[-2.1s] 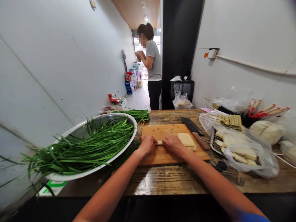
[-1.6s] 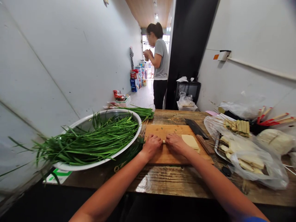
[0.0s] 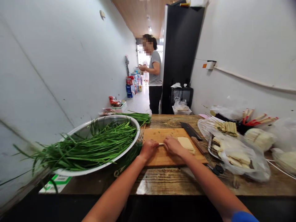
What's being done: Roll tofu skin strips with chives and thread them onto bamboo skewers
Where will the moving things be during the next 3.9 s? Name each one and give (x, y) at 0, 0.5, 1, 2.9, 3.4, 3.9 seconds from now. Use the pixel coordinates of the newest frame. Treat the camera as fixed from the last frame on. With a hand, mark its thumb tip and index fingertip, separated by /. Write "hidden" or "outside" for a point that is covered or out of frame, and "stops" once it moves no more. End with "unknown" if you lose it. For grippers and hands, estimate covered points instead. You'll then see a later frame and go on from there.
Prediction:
right hand: (164, 144)/(166, 146) (135, 191)/(135, 188) (120, 213)/(115, 191) (179, 203)/(179, 195) unknown

